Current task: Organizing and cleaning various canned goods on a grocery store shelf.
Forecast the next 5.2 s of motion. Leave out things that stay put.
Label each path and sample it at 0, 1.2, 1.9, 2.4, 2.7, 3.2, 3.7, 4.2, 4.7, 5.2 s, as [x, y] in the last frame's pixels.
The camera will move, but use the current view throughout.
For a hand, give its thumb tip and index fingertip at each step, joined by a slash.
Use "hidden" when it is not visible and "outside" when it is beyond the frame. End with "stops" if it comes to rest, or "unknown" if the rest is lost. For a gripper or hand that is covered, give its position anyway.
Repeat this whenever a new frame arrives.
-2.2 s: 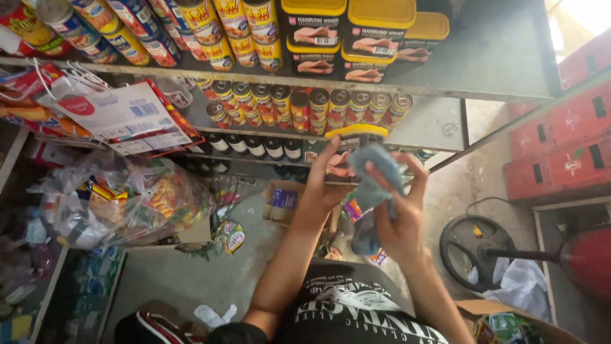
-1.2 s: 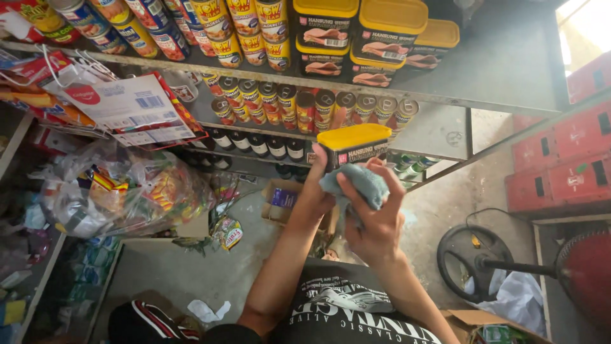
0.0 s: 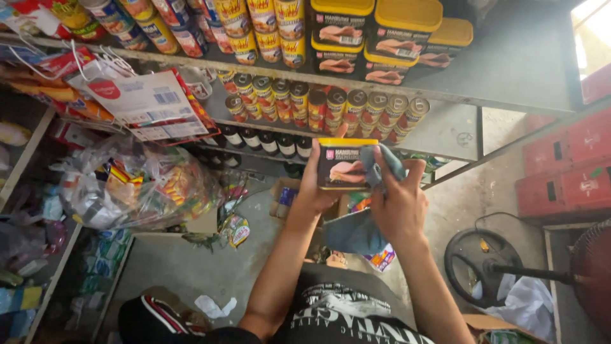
black luncheon meat can with yellow lid: [346, 163] [347, 169] [382, 178] [365, 185] [376, 179] [390, 180] [380, 182] [389, 171] [387, 168] [394, 169]
blue-grey cleaning cloth: [368, 199] [332, 199] [364, 202] [391, 208] [362, 206] [402, 221] [386, 238] [389, 229] [435, 212] [383, 190]
left hand: [311, 138]/[345, 124] [307, 157]/[338, 138] [339, 161]/[377, 148] [331, 161]/[366, 148] [341, 162]/[371, 147] [365, 160]/[387, 139] [376, 163]/[379, 137] [399, 191]/[351, 121] [396, 191]/[364, 126] [384, 184]/[379, 151]
right hand: [374, 188]/[368, 153] [333, 222]/[327, 189] [362, 228]/[362, 193] [386, 217]/[387, 182] [357, 237]/[345, 202] [382, 206]/[413, 167] [395, 207]/[392, 194] [394, 199]/[421, 167] [451, 186]/[447, 170] [378, 203]/[379, 163]

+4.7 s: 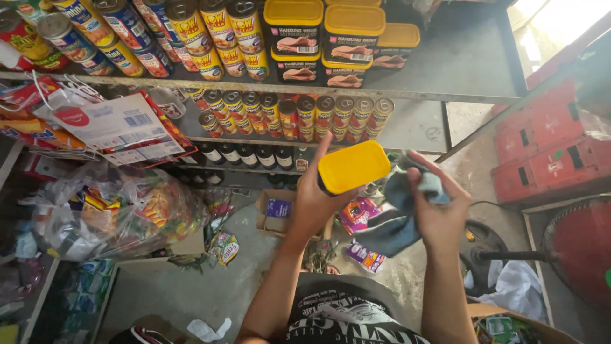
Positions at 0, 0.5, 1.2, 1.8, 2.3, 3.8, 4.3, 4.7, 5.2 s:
black luncheon meat can with yellow lid: [353, 169] [359, 169] [356, 177] [355, 171] hidden hidden [371, 170] [348, 185] [356, 200]
blue-grey cleaning cloth: [403, 205] [352, 190] [377, 216] [403, 220] [401, 172] [368, 194] [353, 192] [378, 214] [350, 198]
left hand: [364, 190]/[327, 132] [352, 184]/[343, 154] [361, 188]/[348, 159] [363, 187]/[345, 158] [360, 188]/[355, 176] [363, 209]/[363, 185] [352, 201]/[353, 179] [355, 200]/[350, 170] [350, 198]/[350, 167]
right hand: [414, 179]/[408, 165] [349, 203]/[345, 165] [376, 181]/[373, 151] [407, 192]/[405, 171] [327, 170]/[333, 164] [393, 205]/[389, 171] [366, 214]/[355, 191] [390, 223]/[377, 191] [337, 225]/[339, 190]

